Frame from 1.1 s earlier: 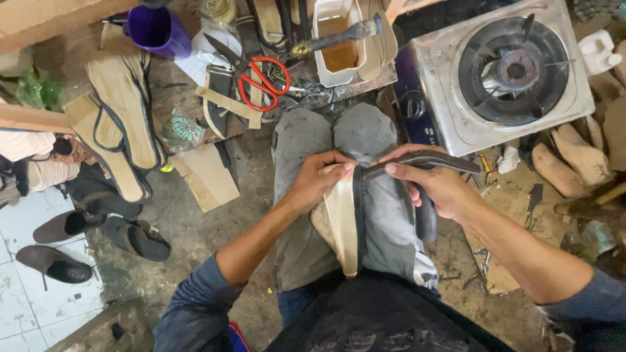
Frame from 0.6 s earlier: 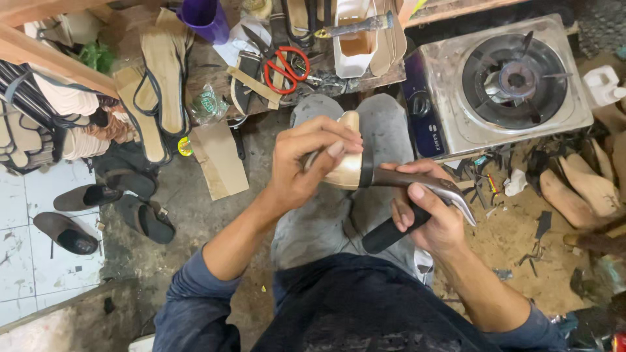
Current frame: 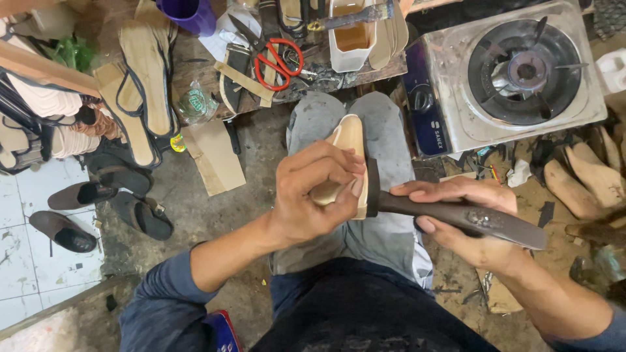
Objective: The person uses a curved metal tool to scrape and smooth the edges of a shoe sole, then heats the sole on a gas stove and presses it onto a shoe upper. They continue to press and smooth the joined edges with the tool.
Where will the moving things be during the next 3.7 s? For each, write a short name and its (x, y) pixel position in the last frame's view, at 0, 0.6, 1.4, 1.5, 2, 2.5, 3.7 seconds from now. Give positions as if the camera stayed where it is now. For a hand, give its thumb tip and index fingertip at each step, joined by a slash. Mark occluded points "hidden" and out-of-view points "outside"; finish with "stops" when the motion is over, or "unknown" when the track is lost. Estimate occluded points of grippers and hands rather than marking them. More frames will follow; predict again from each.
cream wedge shoe with black sole on a last: (350, 164) (348, 169) (347, 186) (348, 183) (354, 186) (354, 186) (361, 188)
curved metal hammer-like tool with black handle: (460, 217) (462, 191) (434, 245) (430, 244) (427, 226) (422, 210) (415, 151)
left hand: (357, 184)/(348, 183) (351, 189)/(344, 188) (347, 206)/(353, 193) (348, 207)/(352, 193) (355, 213)/(352, 198) (357, 213)/(353, 199) (365, 214)/(360, 202)
right hand: (424, 222)/(420, 203) (424, 204)/(413, 186) (402, 244)/(398, 235) (402, 238)/(398, 230) (392, 222)/(391, 209) (394, 204)/(395, 198) (374, 154)/(376, 144)

